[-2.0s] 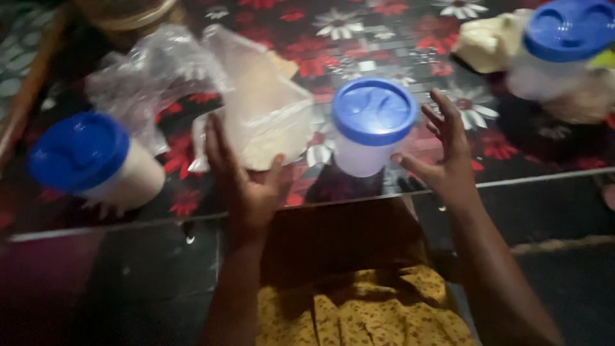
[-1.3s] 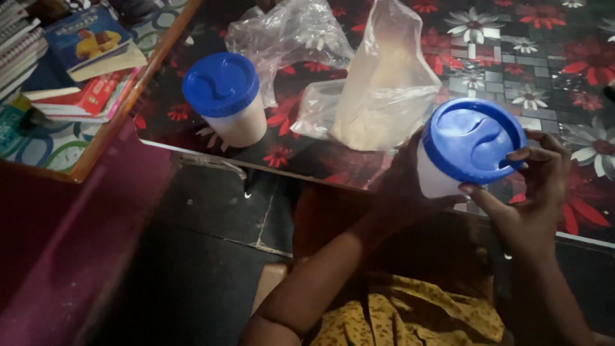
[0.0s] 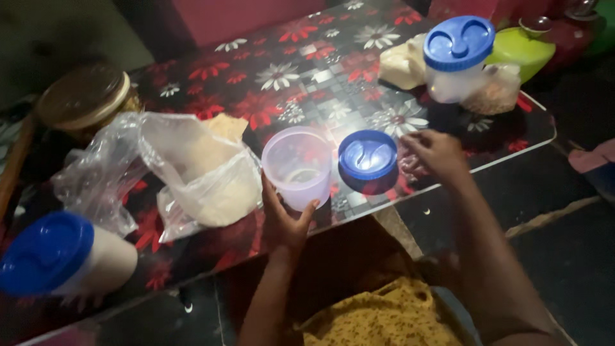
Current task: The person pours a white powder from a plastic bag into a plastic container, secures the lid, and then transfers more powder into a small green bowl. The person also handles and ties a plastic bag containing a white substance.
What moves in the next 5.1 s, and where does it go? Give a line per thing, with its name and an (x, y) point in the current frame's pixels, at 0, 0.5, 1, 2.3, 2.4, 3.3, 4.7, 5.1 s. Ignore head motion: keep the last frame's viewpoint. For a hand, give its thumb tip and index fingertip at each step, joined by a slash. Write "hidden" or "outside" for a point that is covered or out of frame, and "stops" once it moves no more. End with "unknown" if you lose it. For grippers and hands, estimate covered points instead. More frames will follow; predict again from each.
clear plastic container: (298, 169) (309, 152) (313, 144) (287, 140) stops
small green bowl: hidden hidden hidden (320, 214) (311, 214) (298, 204) (292, 210) (292, 210)
white patterned lid: hidden hidden hidden (314, 186) (303, 186) (301, 191) (414, 136) (406, 148)
open clear bag of white powder: (204, 173) (204, 173) (204, 173) (204, 173) (204, 173) (204, 173) (204, 173) (191, 176)
left hand: (318, 203)/(262, 171) (317, 197)/(260, 174) (318, 196)/(271, 172) (327, 237)/(275, 176) (323, 222)/(265, 176) (320, 213)/(281, 180) (190, 195)/(167, 175) (179, 203)/(159, 175)
right hand: (407, 140)/(408, 139) (518, 37)/(514, 43) (487, 34)/(475, 43) (356, 181)/(345, 180) (343, 183)/(335, 186) (306, 226)/(294, 167) (424, 141)/(452, 125) (365, 168)/(368, 126)

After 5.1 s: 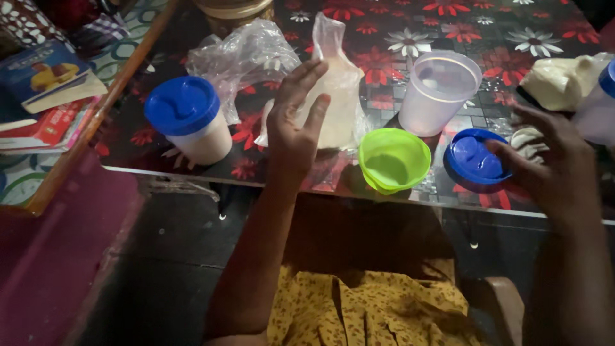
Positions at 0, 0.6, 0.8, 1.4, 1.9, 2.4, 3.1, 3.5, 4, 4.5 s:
open clear bag of white powder: (332, 88) (315, 137) (331, 120) (370, 114) (361, 114) (350, 132) (350, 132) (349, 134) (350, 117) (364, 106)
left hand: (325, 101)/(325, 67) (288, 113)/(270, 57) (243, 145)/(234, 110) (334, 185)/(355, 171) (294, 141)/(311, 139) (288, 136)/(290, 124) (282, 119)/(288, 112) (276, 113)/(284, 110) (271, 100)/(285, 89) (285, 76)/(298, 74)
right hand: (493, 153)/(520, 113) (324, 107)/(349, 96) (344, 107)/(367, 98) (357, 61)/(362, 60) (413, 79)/(419, 76) (430, 119)/(433, 114) (444, 120)/(442, 118) (453, 110)/(448, 111) (467, 86)/(465, 86) (486, 82)/(487, 81)

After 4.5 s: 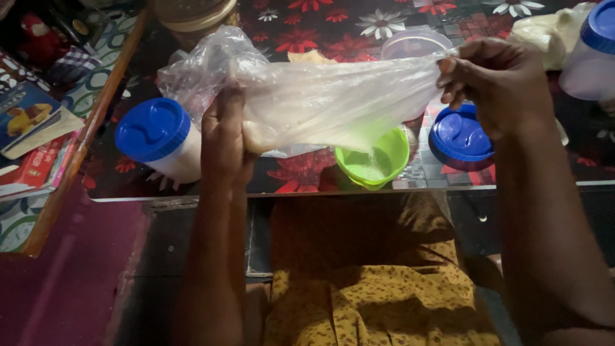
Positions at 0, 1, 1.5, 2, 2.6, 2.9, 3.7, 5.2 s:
open clear bag of white powder: (332, 102) (327, 83) (328, 87) (345, 95) (343, 93) (347, 92) (348, 84) (349, 109)
left hand: (236, 86)/(252, 81) (233, 61)/(250, 67) (232, 59)/(246, 50) (265, 53)/(273, 71) (270, 61)/(257, 94) (277, 71)/(267, 67) (276, 67)/(268, 69) (270, 83)/(275, 77)
right hand: (448, 61)/(449, 60) (451, 43)/(450, 50) (449, 57)/(450, 59) (455, 76)/(453, 76) (459, 81)/(453, 79) (457, 82)/(452, 80) (456, 87)/(454, 84) (450, 103)/(444, 102)

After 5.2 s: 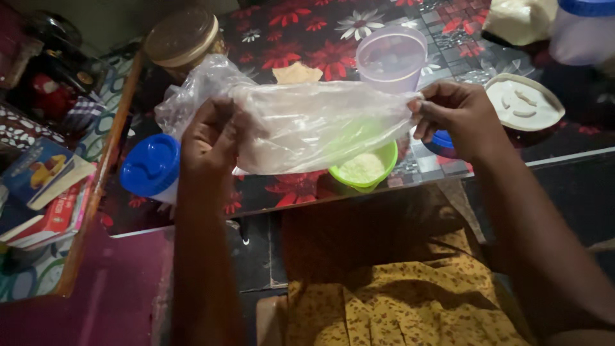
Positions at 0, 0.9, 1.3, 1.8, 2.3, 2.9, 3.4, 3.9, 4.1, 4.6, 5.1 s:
small green bowl: (363, 161) (363, 161) (363, 161) (363, 161) (353, 163) (356, 170) (356, 171) (358, 173) (360, 173) (362, 187) (259, 198)
white patterned lid: (523, 103) (523, 103) (533, 91) (595, 50) (365, 155) (346, 154) (342, 153) (346, 158) (350, 162) (349, 176) (212, 192)
open clear bag of white powder: (319, 125) (269, 125) (276, 132) stops
left hand: (241, 115)/(245, 109) (224, 180)/(217, 173) (270, 197)/(254, 177) (305, 189)/(296, 167) (337, 182)/(323, 155) (331, 180)/(317, 152) (334, 170)/(320, 149) (334, 169)/(321, 151) (335, 172)/(322, 152) (380, 218)/(329, 172) (274, 221)/(203, 185)
right hand: (422, 99)/(417, 98) (464, 119)/(461, 111) (523, 134)/(531, 123) (589, 110)/(588, 102) (418, 142)/(405, 137) (369, 183)/(368, 124) (361, 196)/(361, 129) (359, 195)/(356, 131) (358, 194)/(358, 132) (385, 200)/(374, 140) (396, 157)/(401, 107)

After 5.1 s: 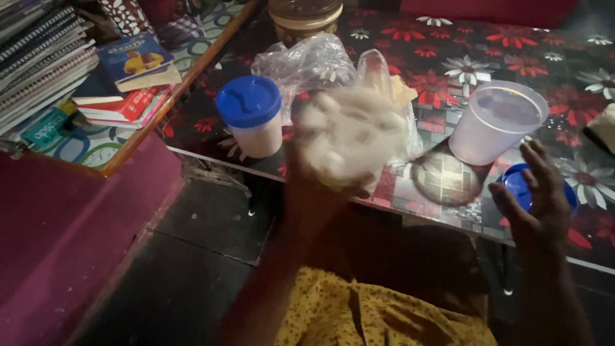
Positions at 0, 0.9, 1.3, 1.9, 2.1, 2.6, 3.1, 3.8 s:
small green bowl: (344, 163) (246, 92) stops
white patterned lid: (350, 131) (240, 65) stops
open clear bag of white powder: (379, 82) (379, 82) (365, 104) (364, 98) (360, 101) stops
left hand: (378, 184)/(332, 122) (328, 147)/(266, 109) (377, 167)/(372, 131) (394, 163)/(398, 144) (390, 161)/(391, 143) (387, 160)/(391, 146) (388, 157)/(393, 144) (393, 157)/(397, 144)
right hand: (494, 190)/(526, 148) (463, 194)/(483, 164) (451, 193)/(465, 169) (445, 192)/(457, 171) (443, 192)/(458, 171) (452, 201)/(460, 183) outside outside

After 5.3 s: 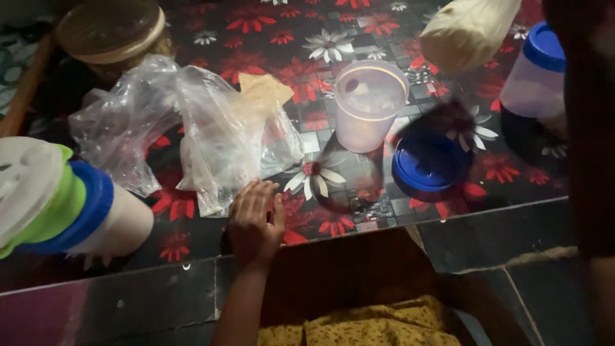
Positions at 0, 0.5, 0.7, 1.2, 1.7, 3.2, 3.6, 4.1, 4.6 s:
knotted bag of cream-colored flour: (467, 33) (423, 163) (351, 190) (350, 202) (352, 197) (352, 195) (355, 199) (352, 200) (349, 203)
left hand: (277, 196)/(272, 183) (275, 192)/(270, 180) (278, 194)/(273, 182) (337, 194)/(339, 175) (349, 218)/(343, 199) (350, 204)/(346, 187) (348, 206)/(344, 193) (344, 193)/(337, 181) (340, 194)/(337, 186)
right hand: (520, 17)/(532, 0) (422, 116)/(432, 100) (366, 160)/(373, 147) (369, 185)/(359, 180) (367, 217)/(360, 200) (356, 209)/(354, 197) (364, 212)/(357, 197) (359, 207)/(352, 192) (356, 208)/(344, 192)

